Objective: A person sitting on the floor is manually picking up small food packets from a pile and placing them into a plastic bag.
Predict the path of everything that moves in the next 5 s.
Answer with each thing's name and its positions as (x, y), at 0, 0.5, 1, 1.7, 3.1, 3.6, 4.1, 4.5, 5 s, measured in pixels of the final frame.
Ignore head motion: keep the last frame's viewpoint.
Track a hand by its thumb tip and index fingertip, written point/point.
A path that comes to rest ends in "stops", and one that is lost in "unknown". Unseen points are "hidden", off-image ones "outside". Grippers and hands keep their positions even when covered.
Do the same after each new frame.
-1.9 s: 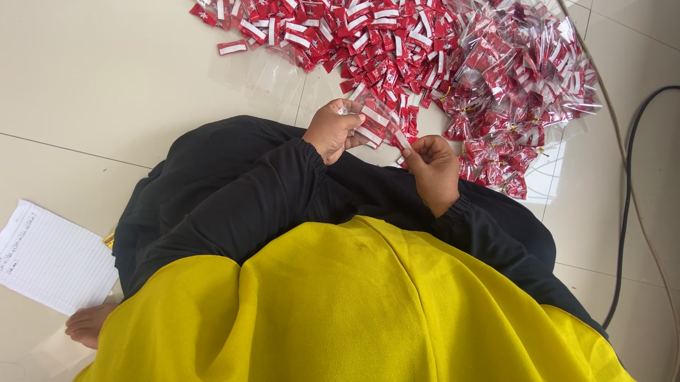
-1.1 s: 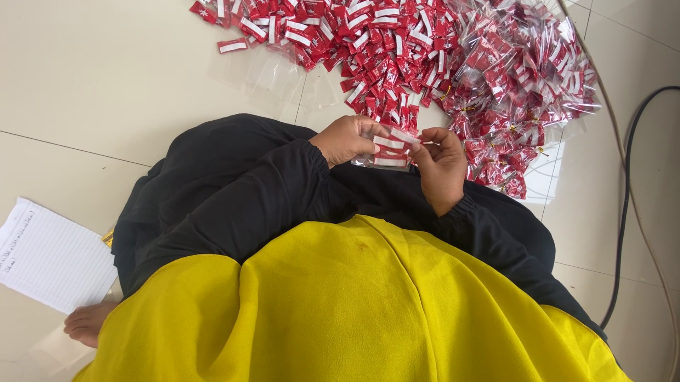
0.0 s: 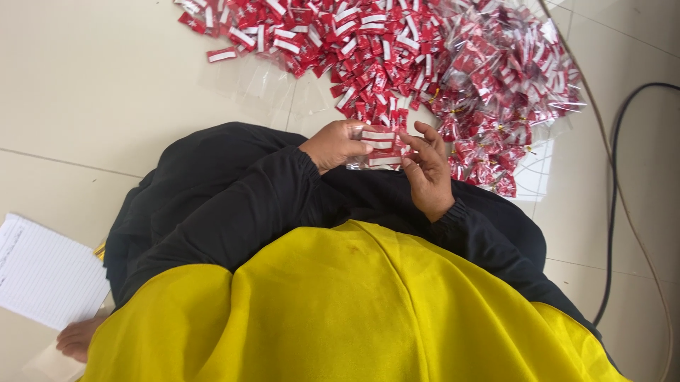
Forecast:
left hand: (372, 150)/(377, 132) (379, 156)/(386, 137) (372, 140)/(377, 130) (375, 144)/(380, 132) (368, 131)/(368, 125) (368, 136)/(371, 129) stops
right hand: (404, 160)/(402, 134) (399, 163)/(395, 139) (398, 167)/(391, 147) (397, 164)/(387, 136) (403, 163)/(395, 144) (395, 172)/(384, 154) (395, 179)/(382, 162) (386, 182)/(373, 166) (389, 187)/(375, 171)

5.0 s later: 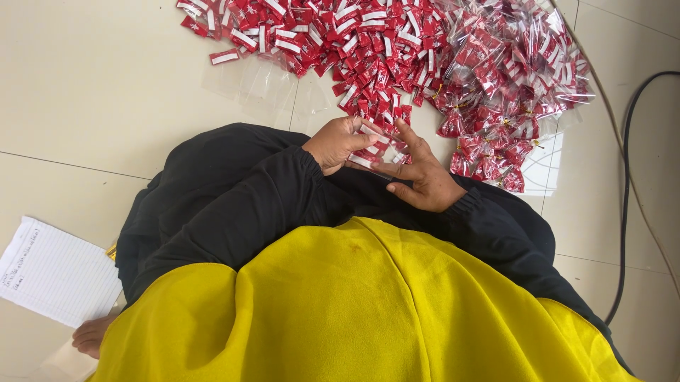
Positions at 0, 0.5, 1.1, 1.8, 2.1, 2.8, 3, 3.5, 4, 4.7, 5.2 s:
clear plastic bag with red packets: (375, 149) (379, 150) (376, 149) (375, 146) (372, 143) (371, 150) (371, 153) (367, 144) (373, 151) (438, 139) (459, 125)
left hand: (372, 136)/(374, 130) (374, 136)/(375, 133) (368, 143)/(368, 135) (364, 138)/(362, 133) (365, 136)/(364, 130) (369, 141)/(369, 138) (370, 146)/(371, 140) (362, 140)/(363, 136) (370, 148)/(373, 140) (358, 160)/(358, 162) (357, 161)/(358, 162)
right hand: (390, 186)/(375, 169) (389, 180)/(377, 167) (394, 177)/(373, 165) (397, 177)/(381, 153) (403, 169)/(387, 144) (400, 166)/(382, 145) (400, 166)/(381, 145) (496, 212)/(615, 275) (401, 154)/(434, 111) (451, 144)/(450, 133) (481, 130)/(481, 121)

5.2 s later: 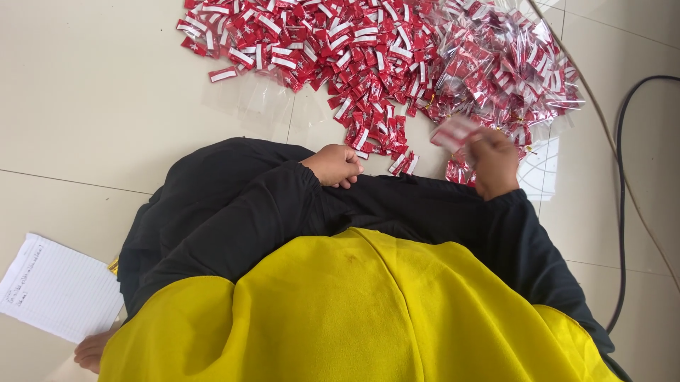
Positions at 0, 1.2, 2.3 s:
right hand: (477, 137)/(476, 128) (431, 163)/(441, 137) (432, 164)/(430, 157)

